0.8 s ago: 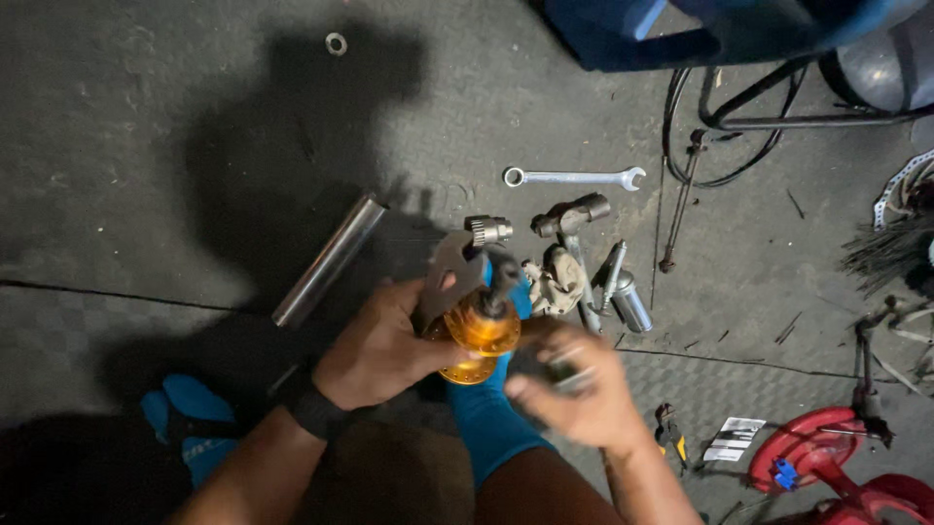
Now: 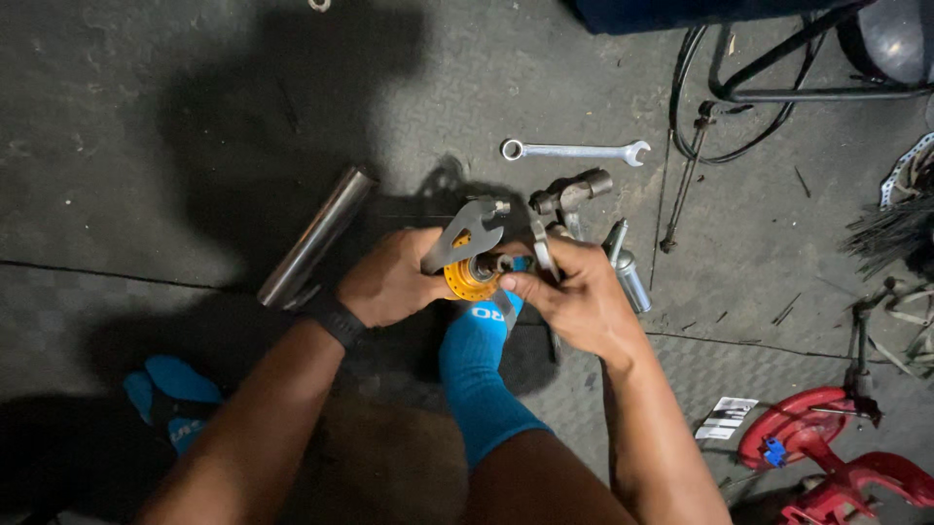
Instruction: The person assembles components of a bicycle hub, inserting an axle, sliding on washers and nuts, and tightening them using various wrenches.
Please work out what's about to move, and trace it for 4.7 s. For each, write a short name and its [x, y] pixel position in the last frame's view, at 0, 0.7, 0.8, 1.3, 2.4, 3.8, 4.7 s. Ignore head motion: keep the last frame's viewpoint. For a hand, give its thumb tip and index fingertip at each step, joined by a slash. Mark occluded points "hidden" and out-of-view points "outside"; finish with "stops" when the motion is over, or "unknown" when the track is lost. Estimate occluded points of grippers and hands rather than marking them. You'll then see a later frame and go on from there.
gold bicycle hub with axle: [471, 271] [460, 250] [461, 251] [459, 251] [450, 261] [495, 234] [489, 218]
flat gray cone wrench: [458, 242] [440, 222] [442, 223] [439, 226] [432, 301] [397, 263] [416, 253]
silver open-end wrench: [544, 255] [496, 274] [497, 275] [496, 276] [517, 275] [573, 222] [571, 209]
left hand: [472, 286]/[472, 255] [454, 269]/[465, 233] [450, 267]/[464, 232] [451, 271]/[461, 239] [411, 320]/[412, 287] [390, 303]/[387, 277] [411, 298]/[406, 240]
right hand: [501, 283]/[502, 253] [501, 290]/[485, 258] [502, 290]/[483, 256] [493, 290]/[492, 259] [494, 303]/[510, 290] [553, 233]/[542, 224] [556, 218]/[542, 222]

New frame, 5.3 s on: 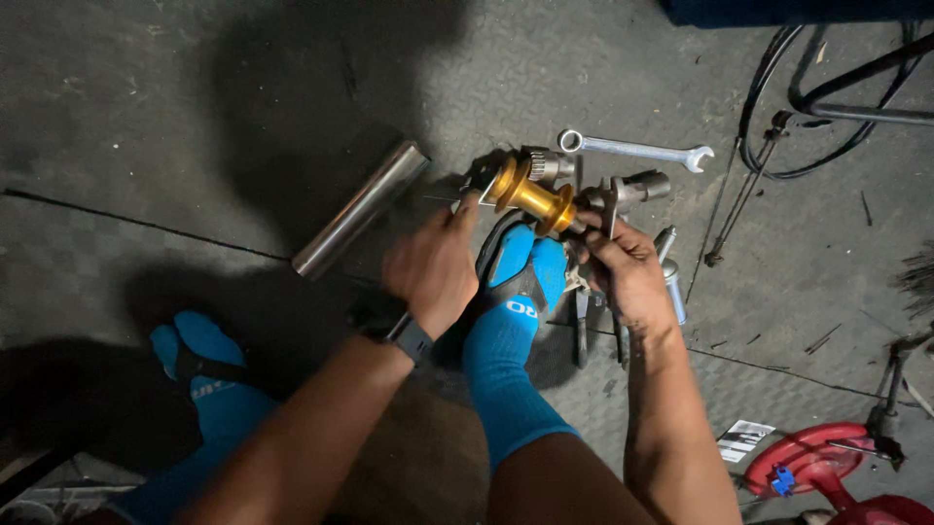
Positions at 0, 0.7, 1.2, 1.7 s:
gold bicycle hub with axle: [533, 197] [531, 213] [501, 256] [499, 293]
silver open-end wrench: [609, 222] [612, 253] [657, 362] [669, 352]
left hand: [461, 245]/[470, 194] [532, 212]/[510, 162] [484, 215]/[497, 204] [494, 252]/[510, 259]
right hand: [594, 233]/[577, 220] [582, 275]/[580, 265] [646, 375]/[651, 352] [638, 391]/[639, 365]

